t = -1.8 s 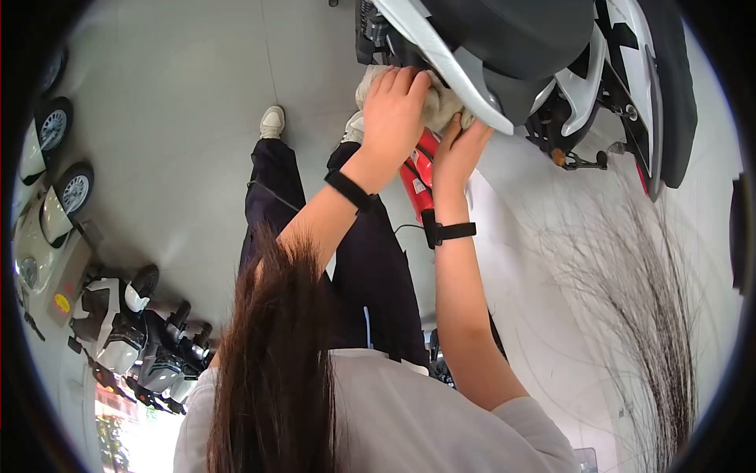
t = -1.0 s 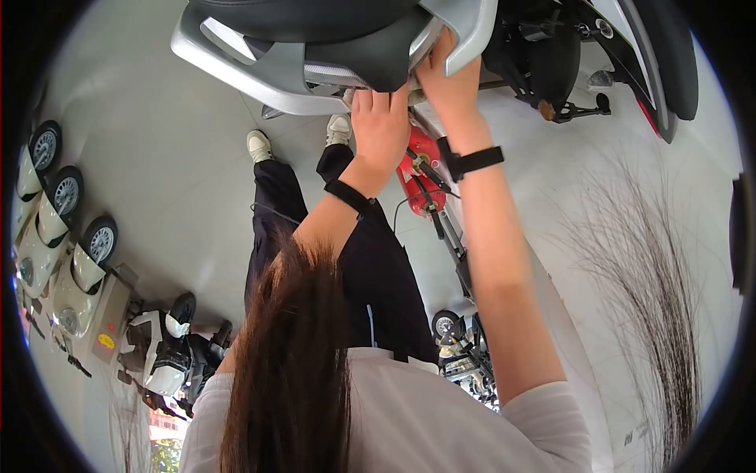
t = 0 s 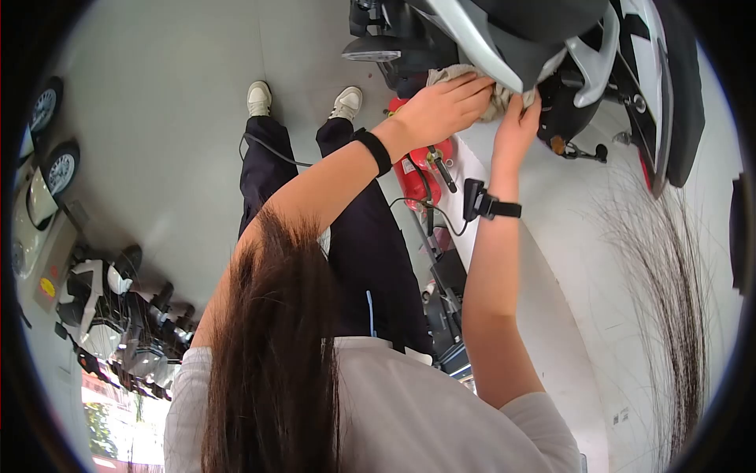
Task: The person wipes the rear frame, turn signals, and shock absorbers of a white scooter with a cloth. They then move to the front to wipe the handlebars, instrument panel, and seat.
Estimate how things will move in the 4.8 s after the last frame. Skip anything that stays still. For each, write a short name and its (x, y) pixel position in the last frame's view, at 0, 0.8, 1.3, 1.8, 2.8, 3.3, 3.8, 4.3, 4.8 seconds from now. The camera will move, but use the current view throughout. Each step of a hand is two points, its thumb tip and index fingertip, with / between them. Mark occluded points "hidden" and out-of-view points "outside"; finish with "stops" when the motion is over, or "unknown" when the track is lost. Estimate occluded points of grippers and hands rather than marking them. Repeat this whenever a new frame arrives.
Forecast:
beige cleaning cloth: (494, 95) (460, 86) (439, 107) (399, 90) (484, 121) (476, 110) (436, 109) (423, 114) (408, 47)
left hand: (465, 114)/(485, 99) (421, 97)/(427, 62) (411, 92)/(419, 73) (356, 83)/(363, 67) (441, 136)/(457, 115) (443, 139)/(458, 122) (398, 100)/(406, 82) (394, 108)/(395, 94) (390, 58)/(392, 45)
right hand: (517, 93)/(528, 81) (484, 81)/(489, 75) (435, 111)/(444, 99) (423, 85)/(420, 76) (504, 140)/(507, 129) (479, 103)/(484, 93) (460, 107)/(457, 96) (443, 113)/(448, 113) (411, 66)/(438, 58)

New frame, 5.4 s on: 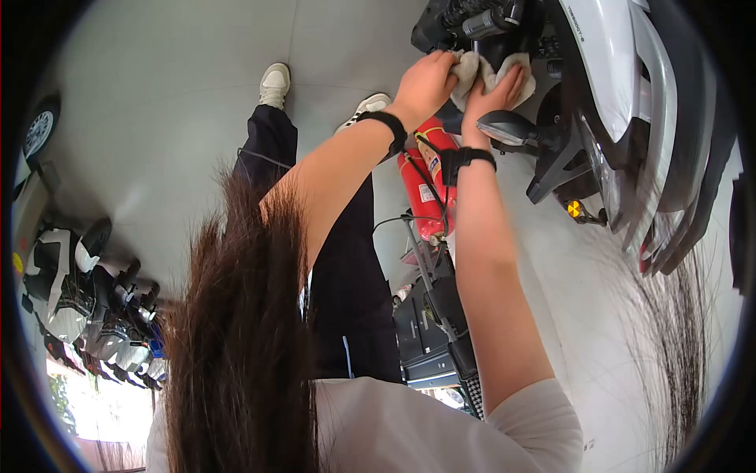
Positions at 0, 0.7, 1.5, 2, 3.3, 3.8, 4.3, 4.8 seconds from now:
beige cleaning cloth: (478, 73) (457, 109) (442, 113) (476, 91) (494, 80) (518, 65) (472, 59) (472, 7)
left hand: (452, 77)/(456, 64) (458, 128)/(465, 116) (436, 120)/(440, 112) (447, 57)/(430, 42) (487, 123)/(506, 100) (500, 81)/(515, 59) (464, 82)/(459, 70) (467, 32)/(470, 7)
right hand: (483, 75)/(520, 61) (473, 125)/(472, 118) (473, 137)/(468, 128) (469, 99)/(507, 112) (473, 111)/(485, 96) (509, 80)/(529, 76) (471, 65)/(493, 65) (484, 27)/(508, 25)

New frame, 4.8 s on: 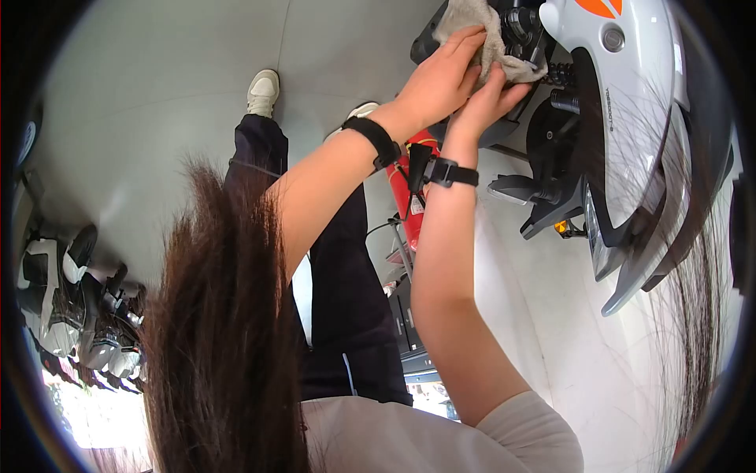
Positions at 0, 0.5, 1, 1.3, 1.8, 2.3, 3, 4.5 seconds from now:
beige cleaning cloth: (489, 40) (489, 35) (525, 32) (518, 36) (525, 54) (519, 25) (514, 25) (465, 91)
left hand: (482, 71)/(488, 42) (482, 68)/(488, 42) (507, 76)/(524, 45) (494, 83)/(515, 43) (504, 76)/(530, 49) (482, 45)/(507, 39) (489, 49)/(505, 39) (440, 96)/(444, 81)
right hand: (499, 66)/(522, 60) (492, 64)/(520, 65) (525, 60)/(545, 40) (521, 73)/(545, 45) (513, 80)/(556, 58) (521, 58)/(546, 44) (508, 54)/(539, 42) (479, 75)/(492, 96)

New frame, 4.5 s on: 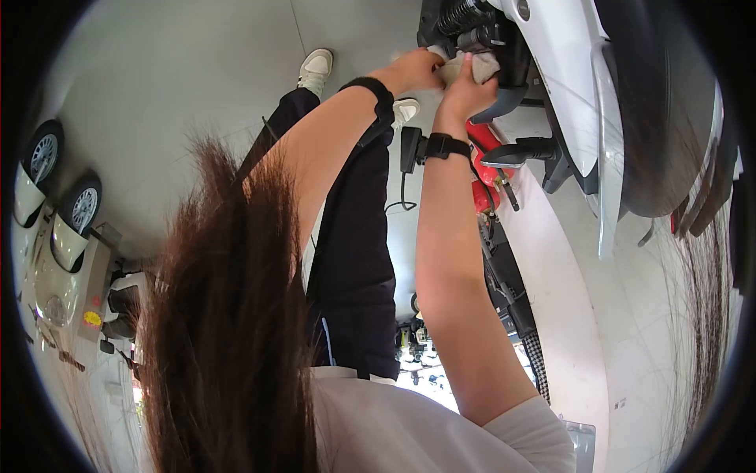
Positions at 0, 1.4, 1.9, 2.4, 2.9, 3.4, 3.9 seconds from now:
beige cleaning cloth: (461, 69) (481, 42) (461, 58) (464, 28) (465, 25) (475, 22) (460, 35)
left hand: (441, 80)/(442, 64) (453, 51)/(474, 20) (436, 77)/(439, 50) (425, 17)/outside (435, 17)/outside (448, 17)/outside (441, 60)/(451, 38)
right hand: (465, 52)/(487, 65) (479, 50)/(488, 34) (465, 66)/(493, 51) (457, 39)/(491, 46) (459, 42)/(475, 41) (480, 35)/(494, 43) (473, 65)/(486, 68)

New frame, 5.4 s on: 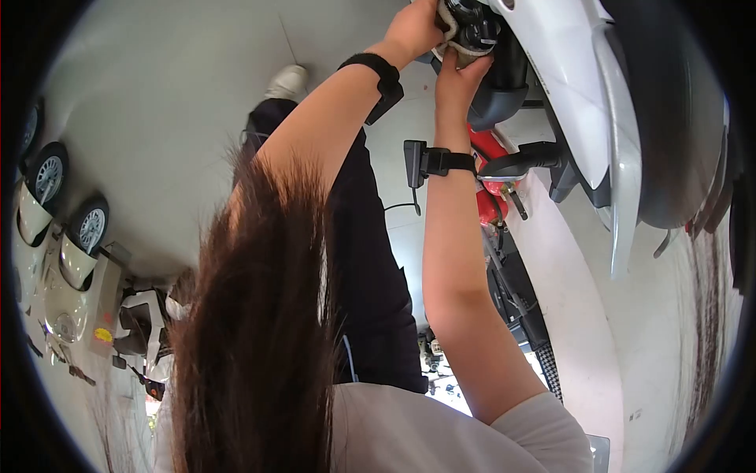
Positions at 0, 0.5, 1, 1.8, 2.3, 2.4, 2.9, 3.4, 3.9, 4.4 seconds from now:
beige cleaning cloth: (454, 38) (450, 26) (432, 15) (464, 23) (423, 129) (459, 189) (721, 158) (691, 172) (661, 244) (649, 260)
left hand: (441, 24)/outside (435, 40)/outside (437, 38)/outside (460, 68)/(473, 21) (409, 145)/(418, 96) (434, 191)/(448, 133) (669, 243)/(705, 231) (629, 245)/(649, 242) (611, 293)/(625, 284) (572, 296)/(598, 288)
right hand: (446, 48)/(482, 40) (459, 55)/(473, 58) (459, 51)/(474, 36) (480, 75)/(500, 58) (436, 174)/(443, 139) (475, 230)/(494, 192) (676, 257)/(710, 244) (640, 253)/(671, 233) (637, 294)/(654, 277) (574, 287)/(609, 285)

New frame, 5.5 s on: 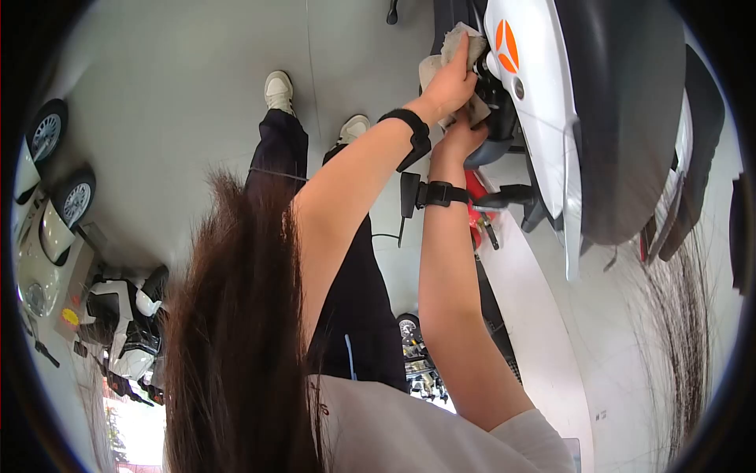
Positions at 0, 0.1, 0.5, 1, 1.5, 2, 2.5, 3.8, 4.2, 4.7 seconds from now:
beige cleaning cloth: (456, 61) (432, 56) (426, 42) (432, 39) (434, 41) (431, 59) (426, 95) (437, 63) (419, 81) (429, 101)
left hand: (470, 73)/(464, 38) (464, 65)/(462, 34) (454, 28)/(442, 8) (445, 41)/(420, 26) (458, 62)/(471, 42) (431, 82)/(444, 75) (425, 108)/(433, 90) (420, 82)/(445, 68) (420, 94)/(425, 77) (428, 88)/(423, 85)
right hand: (464, 100)/(476, 100) (443, 92)/(454, 93) (432, 79)/(436, 79) (426, 65)/(425, 65) (424, 81)/(422, 73) (422, 105)/(427, 97) (423, 127)/(431, 118) (416, 105)/(423, 97) (411, 112)/(420, 105) (442, 113)/(447, 114)

